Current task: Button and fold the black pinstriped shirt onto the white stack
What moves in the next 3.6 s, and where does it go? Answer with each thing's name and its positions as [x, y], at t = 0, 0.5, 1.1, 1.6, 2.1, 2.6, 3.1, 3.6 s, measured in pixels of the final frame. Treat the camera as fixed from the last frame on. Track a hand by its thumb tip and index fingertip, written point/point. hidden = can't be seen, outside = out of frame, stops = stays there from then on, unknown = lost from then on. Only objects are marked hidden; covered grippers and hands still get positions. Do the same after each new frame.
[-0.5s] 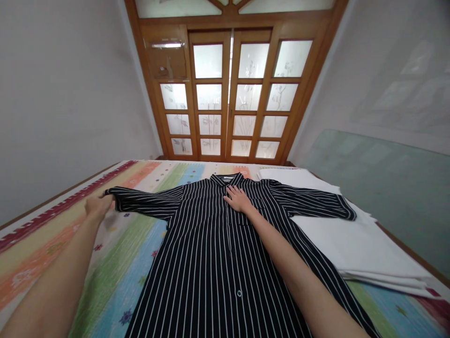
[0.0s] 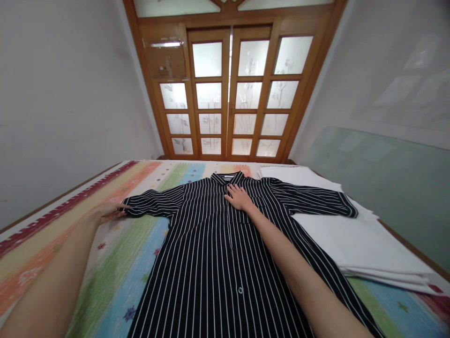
right hand: [224, 195]/[227, 187] [224, 195]/[227, 187] [224, 195]/[227, 186] [237, 182]/[232, 185] unknown

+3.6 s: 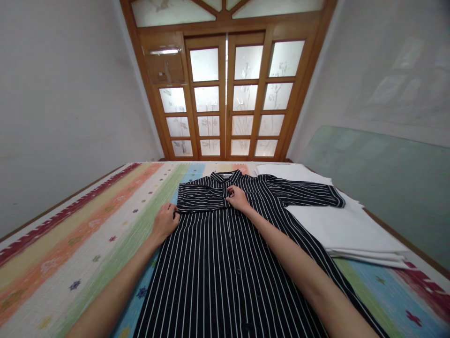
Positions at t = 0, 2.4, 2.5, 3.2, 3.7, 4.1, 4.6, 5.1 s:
left hand: [176, 213]/[178, 213] [210, 202]/[201, 192] [210, 202]/[201, 191] [232, 197]/[230, 189] [236, 201]/[234, 195] [236, 200]/[235, 194] [226, 193]/[225, 193] [230, 202]/[224, 191]
right hand: [228, 199]/[226, 191] [313, 182]/[319, 181] unknown

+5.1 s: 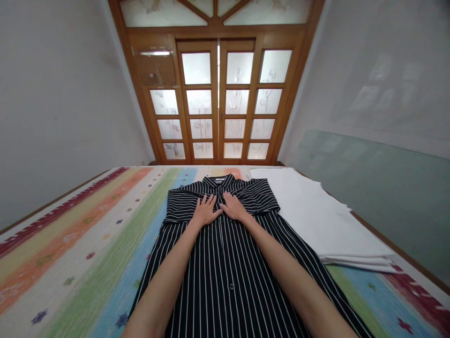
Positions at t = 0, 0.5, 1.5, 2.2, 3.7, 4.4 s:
black pinstriped shirt: [222, 235] [223, 236] [222, 235] [223, 259] stops
left hand: [222, 208]/[217, 197] [225, 212]/[218, 198] [219, 207]/[218, 194] [214, 205]/[212, 198] outside [150, 283]/[149, 266]
right hand: [220, 204]/[222, 195] [225, 200]/[221, 194] [217, 200]/[219, 193] [215, 205]/[218, 197] [267, 278]/[256, 267] [325, 277]/[317, 250]

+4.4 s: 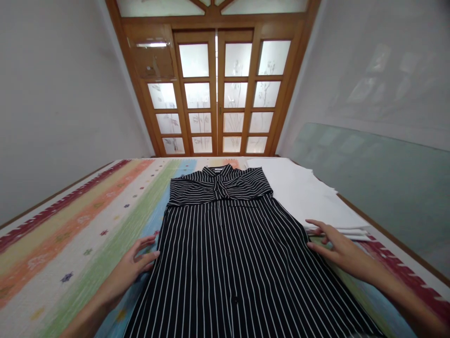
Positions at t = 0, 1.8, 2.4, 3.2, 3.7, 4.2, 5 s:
black pinstriped shirt: [221, 233] [219, 205] [215, 214] [211, 249] [207, 227] [210, 218] [212, 225]
right hand: [307, 243]/[303, 224] [276, 194]/[267, 189] [271, 205]/[270, 207] [284, 226]/[275, 225] [274, 171]/[273, 177] [258, 169]/[258, 171] [253, 185]/[251, 180]

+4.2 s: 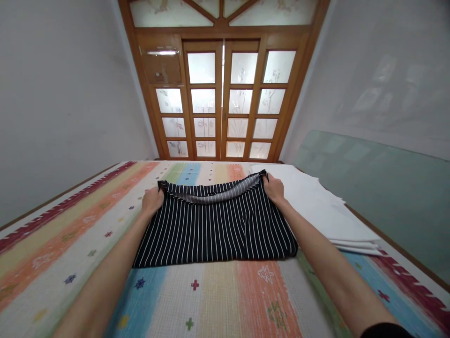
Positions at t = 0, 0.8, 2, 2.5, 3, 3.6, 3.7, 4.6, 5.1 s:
black pinstriped shirt: [214, 223] [216, 231] [216, 233] [213, 230] [214, 231] [214, 230] [214, 230] [214, 226] [214, 225]
left hand: [162, 186]/[162, 194] [170, 197]/[173, 188] [176, 196]/[178, 192] [180, 189]/[177, 186] [189, 192]/[192, 190] [193, 193]/[197, 186] [195, 193]/[199, 186] [189, 190]/[184, 187] [161, 212]/[156, 209]
right hand: [264, 175]/[264, 178] [258, 192]/[256, 186] [253, 188]/[254, 190] [253, 185]/[251, 184] [242, 191]/[240, 188] [241, 190]/[237, 186] [240, 191]/[233, 187] [242, 189]/[241, 185] [267, 206]/[273, 202]

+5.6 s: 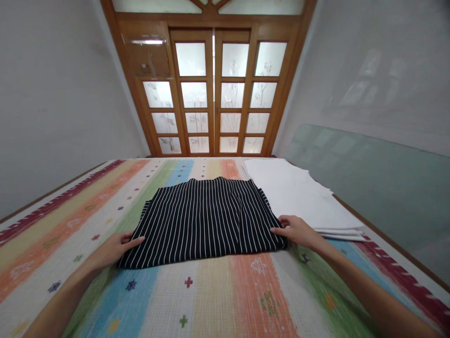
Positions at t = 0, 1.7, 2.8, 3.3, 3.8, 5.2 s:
black pinstriped shirt: [207, 219] [207, 228] [208, 230] stops
left hand: [147, 237]/[143, 243] [126, 268]/[116, 271] unknown
right hand: [270, 228]/[279, 230] [289, 244]/[298, 251] [291, 255]/[289, 239] [293, 253]/[291, 230] [289, 245]/[291, 232] [249, 244]/[245, 223]

